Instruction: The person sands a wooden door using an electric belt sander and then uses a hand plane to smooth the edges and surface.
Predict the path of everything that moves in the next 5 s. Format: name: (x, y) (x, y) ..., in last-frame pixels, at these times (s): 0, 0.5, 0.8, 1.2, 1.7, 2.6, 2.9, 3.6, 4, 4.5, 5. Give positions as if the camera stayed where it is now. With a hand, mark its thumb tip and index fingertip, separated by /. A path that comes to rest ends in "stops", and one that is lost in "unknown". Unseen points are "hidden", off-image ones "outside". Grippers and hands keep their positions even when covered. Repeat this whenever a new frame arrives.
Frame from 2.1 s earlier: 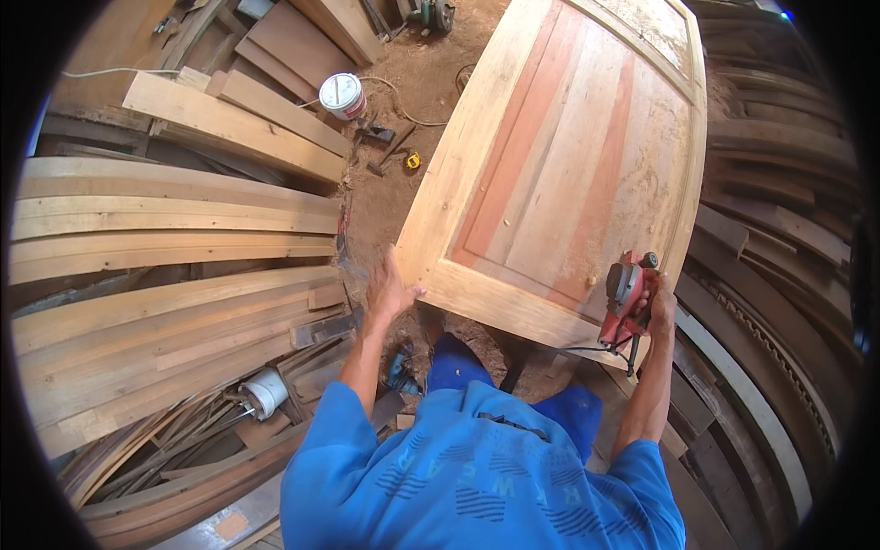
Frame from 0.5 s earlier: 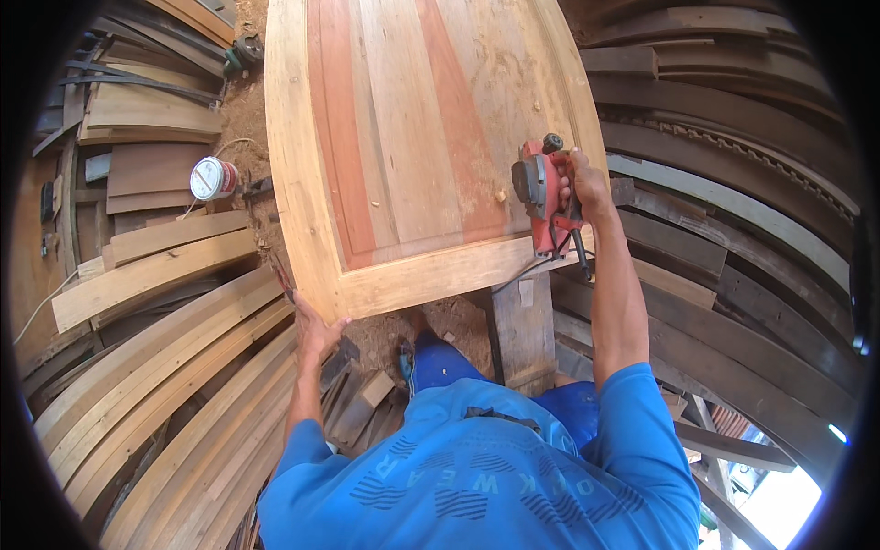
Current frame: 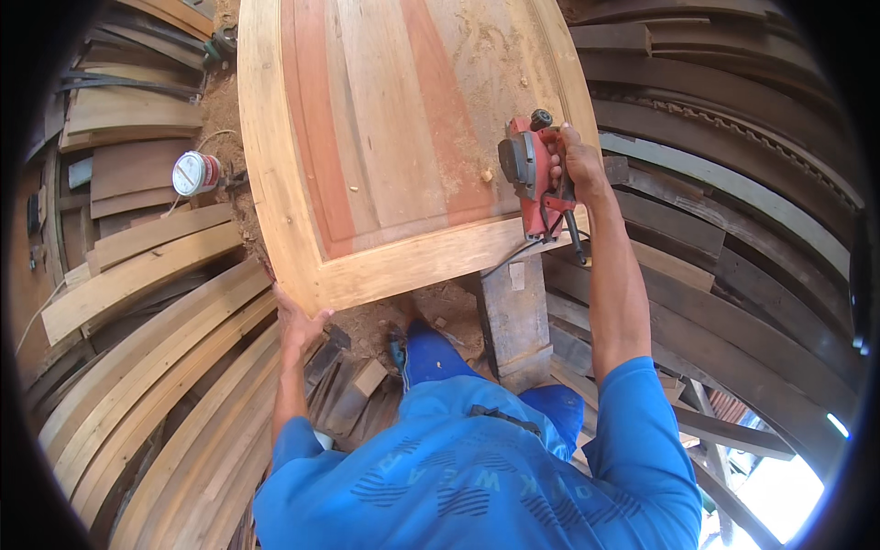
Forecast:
red electric planer: (532, 175) (514, 172) (512, 177) (510, 178) (508, 174) (281, 319) (254, 339) (303, 328) (304, 319) (298, 291) (301, 288)
left hand: (326, 312)/(272, 282) (313, 312)/(265, 282) (319, 310)/(272, 276) (317, 306)/(264, 275) (327, 301)/(270, 279) (300, 364)/(302, 361) (253, 380)/(254, 365) (290, 327)/(279, 326) (301, 319)/(291, 320) (299, 297)/(288, 296) (312, 299)/(301, 297)
right hand: (563, 124)/(543, 139) (543, 133)/(527, 150) (536, 148)/(524, 159) (531, 149)/(521, 168) (528, 146)/(518, 162) (273, 335)/(283, 342) (228, 371)/(241, 361) (248, 285)/(252, 259) (296, 238)/(296, 200) (291, 243)/(298, 200) (289, 244)/(302, 198)

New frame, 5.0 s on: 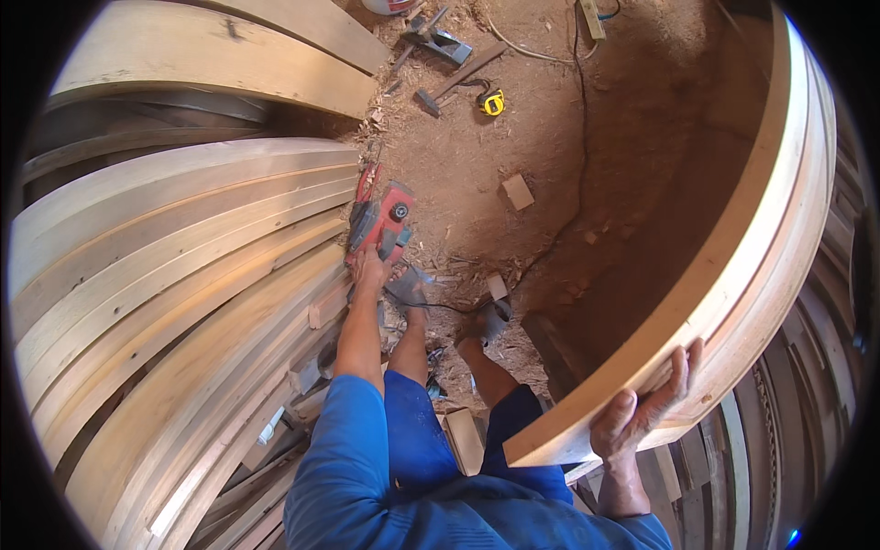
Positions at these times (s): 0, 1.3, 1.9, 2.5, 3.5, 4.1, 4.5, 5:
dark wooden hand plane: (441, 47) (441, 47) (441, 47) (441, 47) (441, 47) (436, 63) (449, 103) (670, 36)
left hand: (392, 262)/(378, 243) (525, 356)/(489, 324) (488, 321)/(460, 297) (529, 361)/(527, 312) (477, 240)/(475, 230) (410, 48)/(398, 44) (413, 101)/(405, 104) (649, 49)/(642, 43)
right hand: (630, 394)/(685, 348) (649, 393)/(678, 379) (646, 392)/(675, 368) (667, 371)/(687, 357) (726, 247)/(751, 242) (761, 277)/(772, 265) (724, 261)/(749, 251) (743, 222)/(763, 217)

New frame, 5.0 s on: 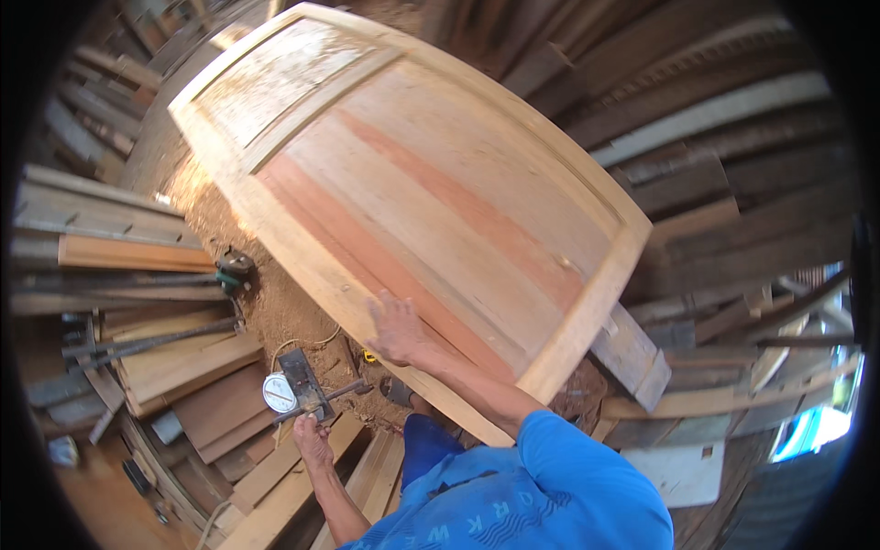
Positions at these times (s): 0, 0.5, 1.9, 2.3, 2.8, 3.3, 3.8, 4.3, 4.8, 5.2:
dark wooden hand plane: (305, 385) (501, 336) (519, 393) (516, 402) (572, 313) (558, 344) (602, 265) (615, 239) (625, 232) (630, 209)
left hand: (314, 414)/(313, 415) (480, 370)/(481, 367) (552, 356)/(563, 327) (539, 372)/(549, 342) (593, 292)/(594, 264) (575, 325)/(585, 296) (616, 246)/(617, 220) (630, 225)/(633, 201) (590, 234)/(594, 200) (630, 240)/(617, 198)
right hand: (370, 343)/(373, 300) (493, 382)/(523, 335) (515, 411)/(544, 375) (498, 412)/(540, 390) (557, 325)/(597, 309) (537, 353)/(578, 337) (591, 274)/(619, 258) (606, 246)/(632, 234) (609, 239)/(635, 229) (626, 237)/(639, 214)

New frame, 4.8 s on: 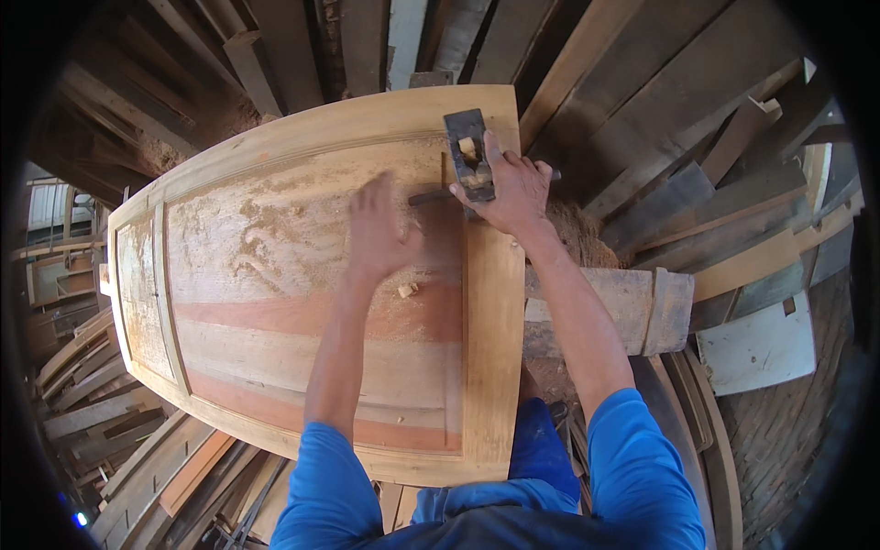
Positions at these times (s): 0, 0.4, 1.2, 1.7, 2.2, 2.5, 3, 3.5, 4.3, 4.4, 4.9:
dark wooden hand plane: (470, 157) (457, 111) (479, 213) (475, 180) (484, 150) (480, 133) (470, 79) (485, 83) (508, 216) (506, 179) (506, 248)
left hand: (418, 217)/(384, 169) (487, 163)/(432, 109) (506, 257)/(455, 170) (494, 233)/(451, 147) (508, 206)/(459, 127) (505, 199)/(461, 114) (501, 113)/(457, 59) (513, 131)/(467, 66) (526, 245)/(491, 159) (525, 215)/(487, 133) (508, 282)/(488, 193)
right hand: (452, 195)/(486, 133) (485, 154)/(480, 101) (505, 243)/(504, 168) (495, 223)/(497, 146) (505, 194)/(503, 122) (507, 183)/(505, 114) (494, 105)/(492, 58) (504, 119)/(506, 65) (534, 236)/(538, 159) (528, 207)/(533, 134) (526, 267)/(534, 183)

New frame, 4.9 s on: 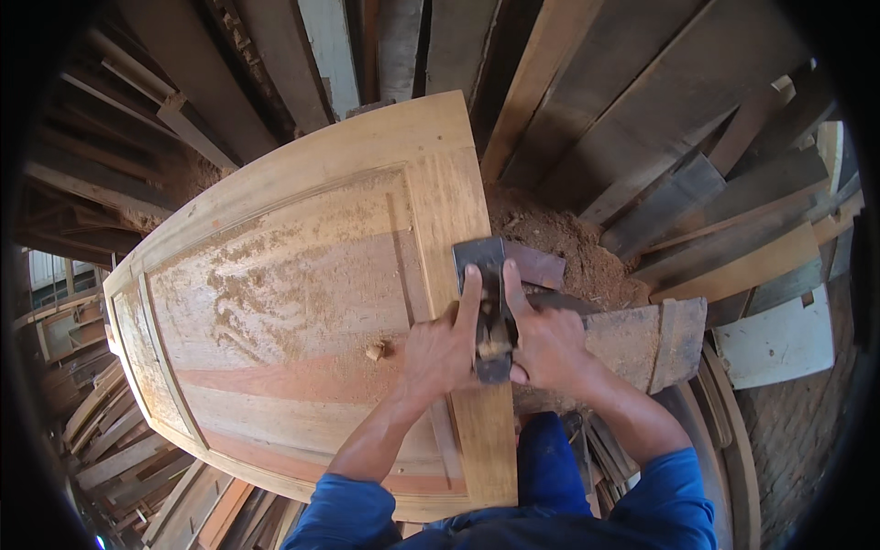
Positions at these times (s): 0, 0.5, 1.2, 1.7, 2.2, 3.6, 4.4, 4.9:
dark wooden hand plane: (488, 309) (470, 201) (482, 314) (510, 451) (486, 498) (587, 479) (575, 444) (613, 436)
left hand: (495, 343)/(463, 247) (498, 258)/(444, 171) (512, 367)/(466, 279) (519, 478)/(498, 419) (496, 512)/(474, 470) (481, 481)/(483, 458) (460, 475)/(464, 464) (459, 484)/(477, 455)
right hand: (514, 326)/(517, 229) (491, 253)/(496, 169) (517, 346)/(516, 277) (528, 465)/(537, 422) (504, 504)/(506, 468) (596, 480)/(589, 470) (572, 448)/(568, 436) (615, 435)/(601, 428)

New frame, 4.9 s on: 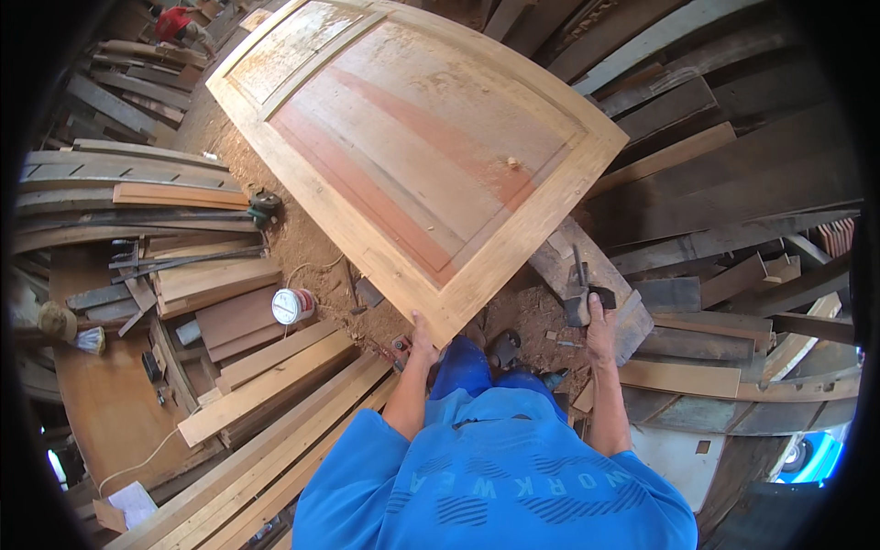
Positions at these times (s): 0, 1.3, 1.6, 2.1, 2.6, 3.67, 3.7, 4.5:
dark wooden hand plane: (586, 300) (423, 309) (427, 318) (452, 353) (428, 336) (389, 311) (390, 312) (416, 322)
left hand: (412, 309)/(437, 308) (462, 349)/(401, 330) (454, 326)/(398, 304) (480, 360)/(420, 332) (456, 347)/(398, 325) (421, 329)/(362, 302) (422, 330)/(362, 303) (447, 338)/(389, 307)
right hand: (591, 293)/(582, 291) (455, 318)/(423, 277) (447, 319)/(422, 284) (470, 348)/(438, 315) (445, 344)/(418, 307) (418, 318)/(382, 282) (419, 318)/(383, 284) (445, 334)/(415, 291)

